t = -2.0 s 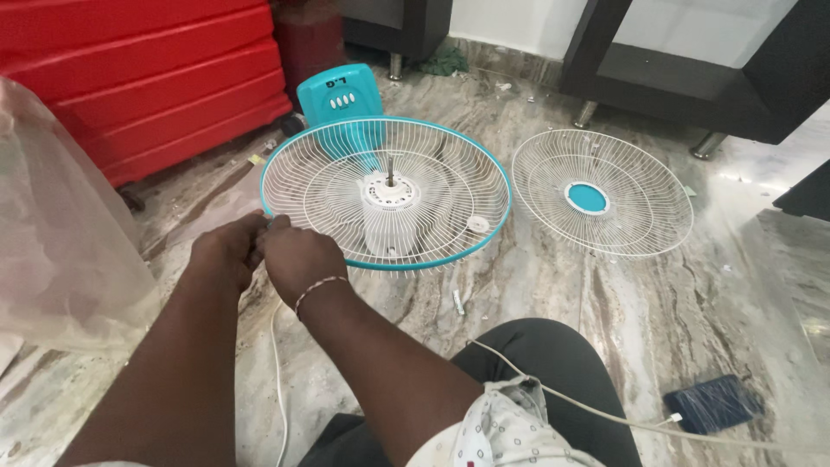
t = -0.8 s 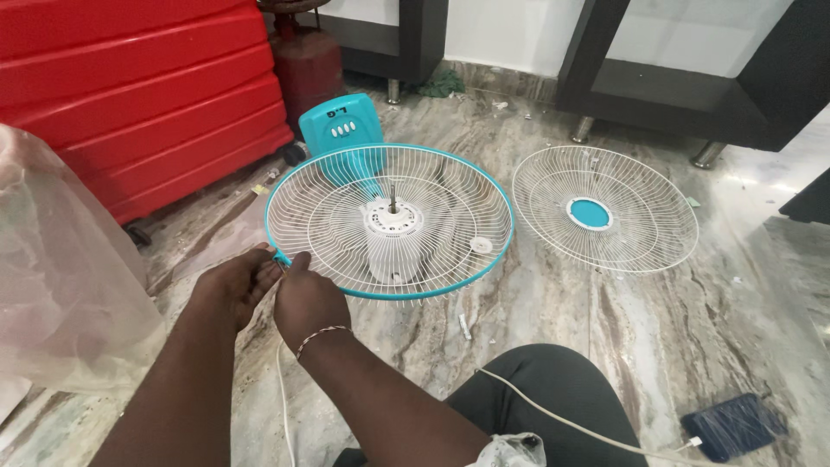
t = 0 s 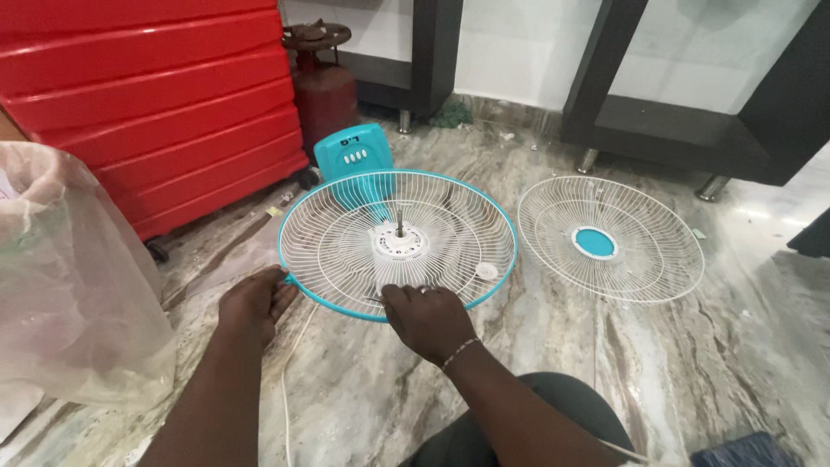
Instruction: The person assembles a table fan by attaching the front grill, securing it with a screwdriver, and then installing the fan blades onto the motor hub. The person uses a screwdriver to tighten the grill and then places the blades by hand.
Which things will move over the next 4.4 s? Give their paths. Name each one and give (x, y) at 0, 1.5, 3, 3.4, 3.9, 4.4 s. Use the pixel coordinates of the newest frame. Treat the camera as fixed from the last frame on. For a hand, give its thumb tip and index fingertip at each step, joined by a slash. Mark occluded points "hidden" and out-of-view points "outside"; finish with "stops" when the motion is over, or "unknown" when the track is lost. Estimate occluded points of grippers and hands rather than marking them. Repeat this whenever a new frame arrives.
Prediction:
left hand: (279, 272)/(283, 270) (309, 240)/(302, 236) (315, 250)/(308, 232) stops
right hand: (384, 302)/(388, 296) (343, 263)/(340, 244) (335, 269)/(339, 258) stops

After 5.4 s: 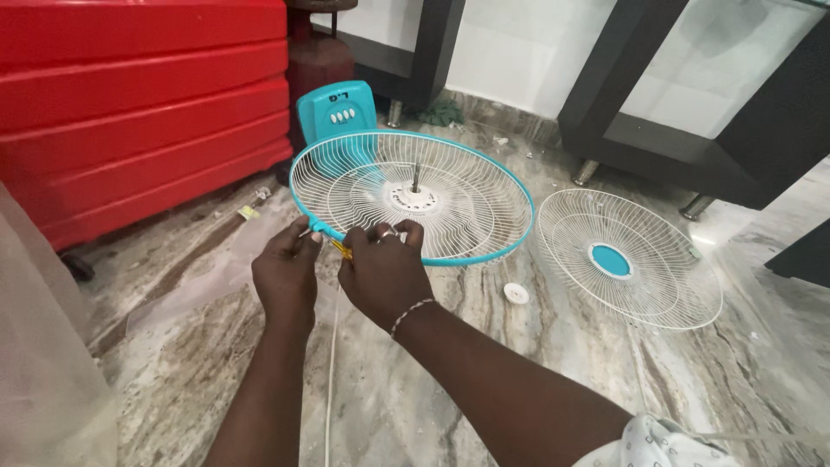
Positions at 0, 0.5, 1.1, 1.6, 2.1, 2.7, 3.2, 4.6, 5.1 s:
small yellow screwdriver: (341, 248) (338, 243) (341, 243) (336, 242) (339, 242) (341, 244) (343, 246) (401, 211) (443, 228)
left hand: (320, 235)/(306, 217) (317, 236)/(305, 221) (317, 236)/(306, 220) (318, 236)/(307, 221) (315, 236)/(304, 221) (316, 239)/(307, 223) (316, 232)/(303, 217) (310, 226)/(303, 232) (304, 234)/(310, 245)
right hand: (345, 260)/(352, 247) (345, 256)/(345, 251) (346, 250)/(353, 243) (338, 249)/(354, 250) (342, 250)/(354, 245) (336, 242)/(342, 275) (344, 255)/(352, 244) (394, 222)/(408, 217) (439, 236)/(449, 232)

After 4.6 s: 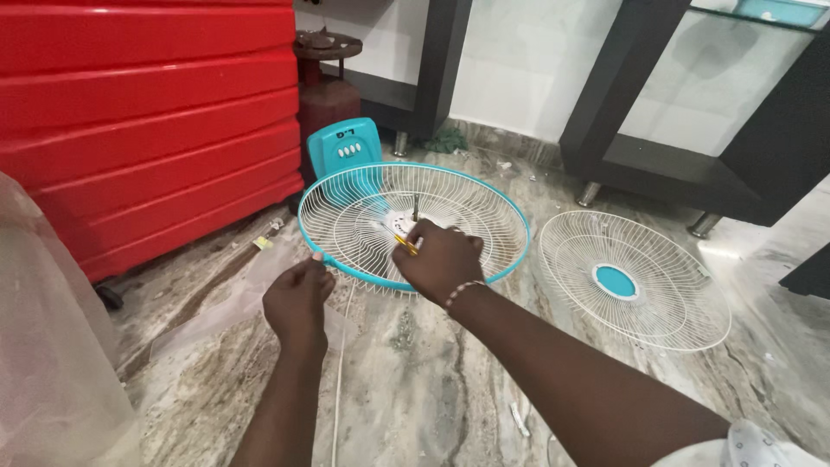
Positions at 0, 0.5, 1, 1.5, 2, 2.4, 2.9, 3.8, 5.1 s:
white wire front fan grill with teal center: (621, 282) (621, 282) (621, 282) (621, 282) (605, 287) (597, 295) (619, 262) outside (396, 175)
small yellow screwdriver: (405, 243) (445, 257) (483, 262) (550, 295) (531, 317) (529, 306) (581, 265) outside (511, 208)
left hand: (320, 258)/(314, 263) (315, 265)/(320, 275) (315, 273)/(337, 284) (425, 342)/(435, 359) (422, 344)/(430, 364) (434, 332)/(441, 352) (460, 379)/(455, 388) (364, 222)/(362, 246) (343, 213)/(297, 241)
right hand: (398, 253)/(412, 247) (442, 265)/(452, 261) (483, 274)/(480, 260) (547, 306)/(557, 277) (541, 329)/(547, 323) (535, 316)/(533, 313) (576, 276)/(571, 265) outside (496, 216)/(488, 209)

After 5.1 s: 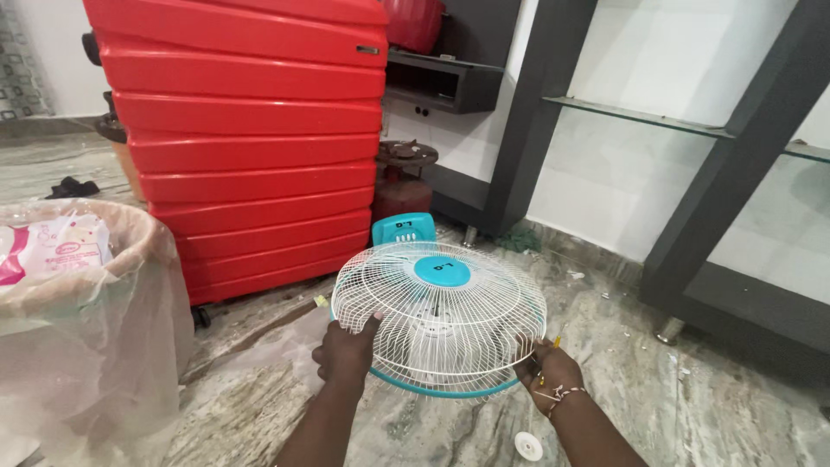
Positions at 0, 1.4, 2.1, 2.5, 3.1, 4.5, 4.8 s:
white wire front fan grill with teal center: (441, 292) (445, 297) (446, 319) (450, 331) (450, 333) (457, 330) (460, 330)
small yellow screwdriver: (556, 342) (514, 354) (527, 382) (533, 390) (531, 374) (456, 354) (460, 353)
left hand: (386, 317)/(348, 329) (393, 358)/(346, 339) (391, 415)/(363, 385) (388, 416)/(381, 433) (383, 423)/(380, 438) (401, 422)/(377, 431) (403, 424)/(380, 436)
right hand: (539, 346)/(533, 337) (508, 368)/(514, 348) (524, 404)/(517, 377) (532, 416)/(527, 389) (527, 391)/(533, 372) (443, 372)/(465, 374) (443, 374)/(465, 373)

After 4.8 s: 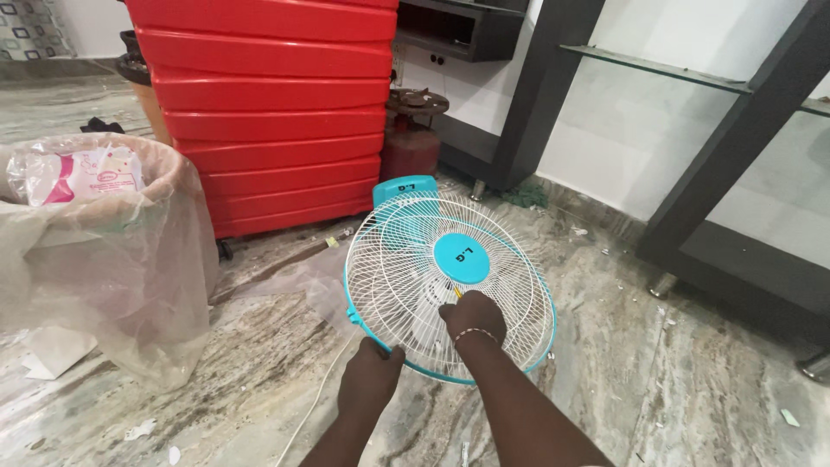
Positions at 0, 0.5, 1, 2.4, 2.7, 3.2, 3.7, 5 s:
white wire front fan grill with teal center: (458, 270) (474, 283) (472, 276) (452, 271) (450, 270) (448, 273) (452, 272) (458, 266)
small yellow screwdriver: (458, 293) (484, 281) (477, 292) (470, 282) (456, 296) (455, 302) (521, 289) (569, 314)
left hand: (403, 348)/(383, 358) (383, 315)/(377, 344) (399, 319)/(386, 341) (376, 337)/(371, 343) (390, 354)/(371, 348) (394, 354)/(377, 356) (397, 358)/(377, 359) (393, 277)/(365, 267)
right hand: (441, 310)/(461, 311) (473, 300)/(496, 298) (463, 310)/(485, 314) (466, 288)/(471, 281) (430, 313)/(454, 284) (424, 307)/(453, 286) (516, 296)/(529, 275) (555, 308)/(560, 313)

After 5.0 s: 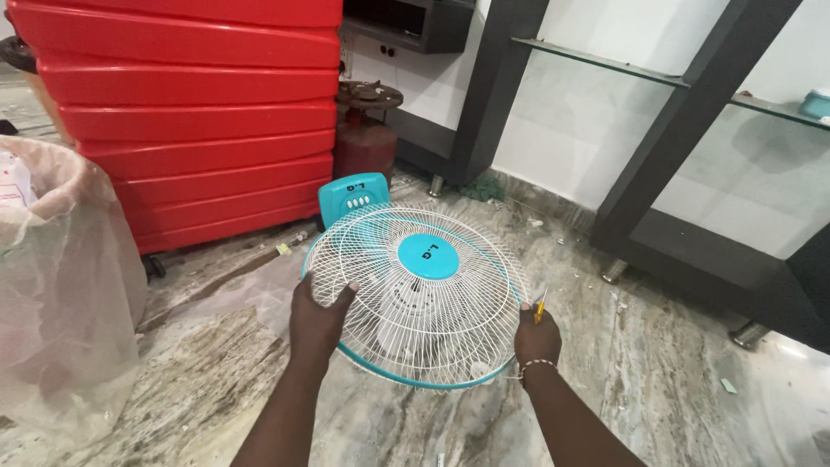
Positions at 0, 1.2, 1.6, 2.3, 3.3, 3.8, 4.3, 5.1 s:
white wire front fan grill with teal center: (425, 272) (437, 263) (564, 224) (613, 186) (595, 409) stops
small yellow screwdriver: (539, 310) hidden hidden (653, 214) (538, 427) (486, 305) (264, 428) (245, 414)
left hand: (354, 289)/(322, 279) (368, 347)/(311, 316) (368, 344)/(296, 322) (358, 354)/(289, 334) (358, 400)/(313, 354) (257, 378)/(239, 372) (250, 430)/(264, 431) (229, 402)/(229, 413)
right hand: (525, 305)/(530, 309) (565, 289)/(545, 280) (693, 273)/(670, 276) (603, 214)/(624, 220) (527, 441)/(542, 434) (482, 311)/(471, 308) (267, 443)/(262, 411) (266, 374)/(271, 349)

